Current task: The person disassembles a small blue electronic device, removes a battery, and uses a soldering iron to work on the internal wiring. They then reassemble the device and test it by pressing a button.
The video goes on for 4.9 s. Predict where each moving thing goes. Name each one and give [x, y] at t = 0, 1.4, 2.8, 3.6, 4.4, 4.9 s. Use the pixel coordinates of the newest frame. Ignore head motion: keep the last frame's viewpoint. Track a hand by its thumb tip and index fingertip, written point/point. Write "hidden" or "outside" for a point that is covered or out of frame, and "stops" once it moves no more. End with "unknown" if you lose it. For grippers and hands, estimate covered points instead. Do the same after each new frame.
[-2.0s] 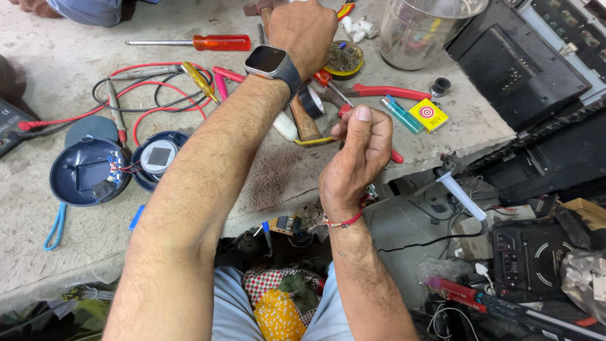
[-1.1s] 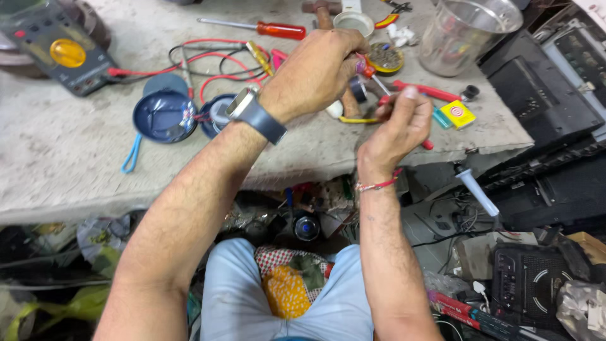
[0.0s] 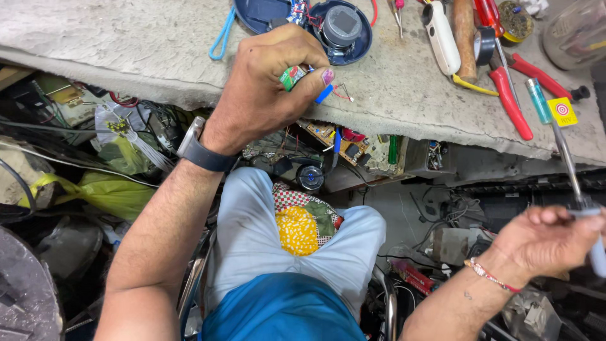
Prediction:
soldering iron with pale blue handle: [586, 214] [459, 114] [458, 114] [459, 113] [476, 111] [585, 254]
left hand: [323, 76]/[321, 67] [324, 86]/[313, 85] [326, 90]/[319, 87] [326, 93]/[318, 88] [314, 77]/[308, 71] unknown
right hand: [600, 226]/[591, 216] [484, 100]/[474, 115] [482, 99]/[471, 115] [483, 98]/[473, 113] [508, 102]/[488, 110] outside/[595, 257]

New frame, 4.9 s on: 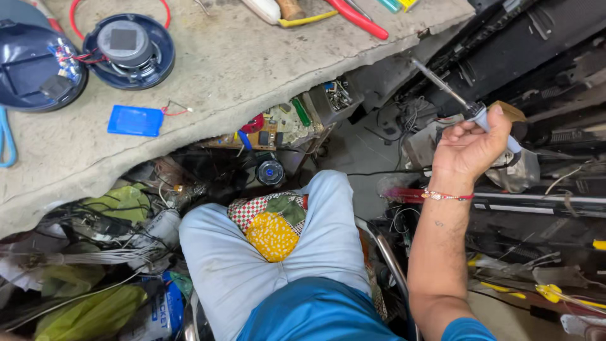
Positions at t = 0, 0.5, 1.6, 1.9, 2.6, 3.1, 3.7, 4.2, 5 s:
soldering iron with pale blue handle: [481, 117] [453, 77] [406, 81] stops
flat blue battery with leads: [135, 120] [135, 120] [130, 130] [132, 132] [119, 123] [129, 126] [141, 130] [139, 126] [218, 77]
right hand: [501, 108]/[486, 117] [467, 65]/[457, 77] [185, 119]/[183, 109] [189, 107]/[195, 105] [180, 106]/[191, 108] [182, 107]/[194, 111] [176, 112]/[179, 104] [181, 107]/[179, 98] [211, 34]/[215, 26]

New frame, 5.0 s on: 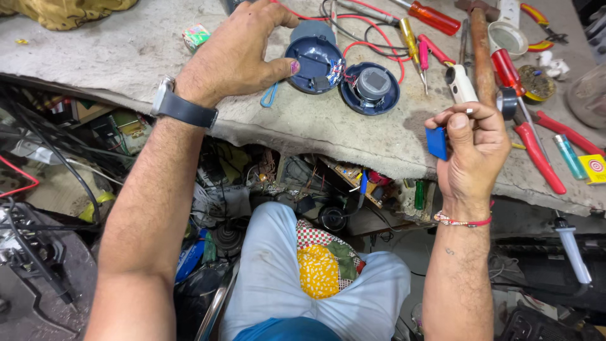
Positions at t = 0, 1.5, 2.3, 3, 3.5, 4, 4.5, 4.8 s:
flat blue battery with leads: [437, 142] hidden [430, 138] [431, 128] [424, 133] [418, 138] [380, 147] hidden
left hand: [296, 68]/[296, 21] [439, 119]/[460, 109] [406, 119]/[400, 113] [401, 113]/[394, 111] [402, 112]/[394, 108] [401, 118]/[397, 113] [373, 114]/[369, 104] [338, 100]/[297, 14]
right hand: [460, 115]/[463, 111] [445, 123]/[445, 118] [408, 138]/[420, 120] [412, 124]/[421, 117] [409, 125]/[415, 122] [394, 135]/[410, 106] [386, 118]/[388, 114] [372, 81]/[375, 80]

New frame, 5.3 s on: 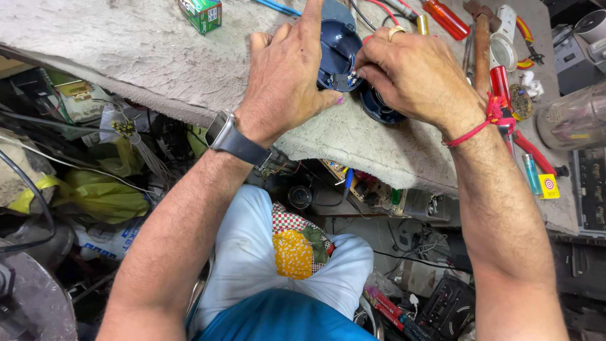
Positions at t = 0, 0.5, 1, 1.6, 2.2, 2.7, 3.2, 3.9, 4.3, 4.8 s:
flat blue battery with leads: hidden hidden hidden hidden [396, 54] [337, 50] [337, 50] [343, 58] [357, 51] [351, 68]
dark blue casing half with strap: [336, 57] [335, 55] [336, 54] [335, 57] [335, 59] [332, 61] [333, 68] [333, 73] [339, 72] [339, 86]
left hand: [337, 99]/outside [337, 98]/outside [337, 97]/outside [337, 101]/outside [336, 104]/outside [333, 107]/[307, 0] [340, 110]/[313, 5] [340, 120]/[332, 25] [341, 123]/[373, 56] [340, 125]/[359, 35]
right hand: [362, 75]/[364, 67] [359, 80]/[359, 71] [355, 78]/[359, 71] [354, 85]/[355, 67] [395, 58]/[394, 31] [391, 55]/[403, 10] [378, 129]/[421, 69] [383, 119]/[409, 75] [395, 116]/[407, 73] [410, 108]/[412, 71]

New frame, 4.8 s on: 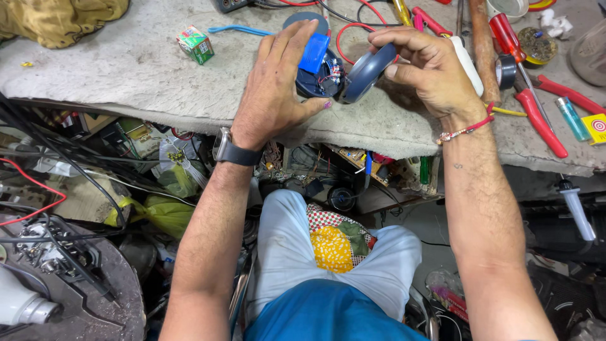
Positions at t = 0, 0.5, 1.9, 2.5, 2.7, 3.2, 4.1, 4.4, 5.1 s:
flat blue battery with leads: [314, 53] [326, 79] hidden [350, 61] [346, 74] [341, 88] [395, 97] [419, 92] [436, 15]
dark blue casing half with strap: [317, 73] [329, 73] [345, 29] [351, 60] [352, 68] [342, 81] [396, 90] [419, 83] [433, 19]
dark blue casing half with speaker: [367, 73] [385, 79] [390, 50] [387, 45] [381, 45] [362, 39] [374, 46] [369, 53] [393, 64]
left hand: [326, 107]/[315, 23] [343, 109]/[332, 68] [348, 48]/[352, 16] [338, 100]/[351, 68] [344, 117]/[355, 81] [344, 90]/[311, 24] [364, 87]/[347, 50] [397, 92]/[370, 43] [409, 57]/[416, 39]
right hand: [387, 75]/[376, 40] [391, 92]/[397, 58] [387, 93]/[402, 26] [391, 89]/[407, 19] [384, 89]/[407, 21] [394, 68]/[418, 22] [395, 116]/[419, 68] [395, 112]/[440, 63] [469, 12]/outside

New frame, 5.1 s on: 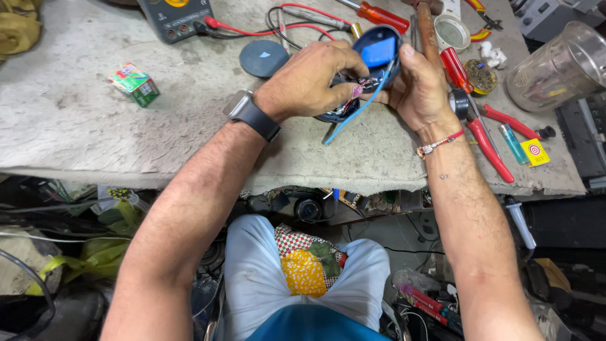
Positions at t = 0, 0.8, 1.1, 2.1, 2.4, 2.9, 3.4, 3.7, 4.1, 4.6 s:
flat blue battery with leads: [378, 52] [365, 38] hidden hidden hidden hidden hidden hidden hidden hidden
dark blue casing half with strap: [376, 57] [366, 55] [355, 51] [350, 55] [348, 57] [361, 68] [360, 71] [359, 72] [356, 66] [352, 62]
left hand: [356, 95]/[361, 77] [368, 80]/[363, 64] [354, 68]/[349, 46] [346, 69]/[338, 43] [346, 74]/[341, 52] [353, 75]/[349, 71] unknown
right hand: [409, 53]/[423, 13] [409, 57]/[371, 46] [370, 82]/[361, 49] [360, 131]/[371, 129] [381, 269]/[370, 240] unknown

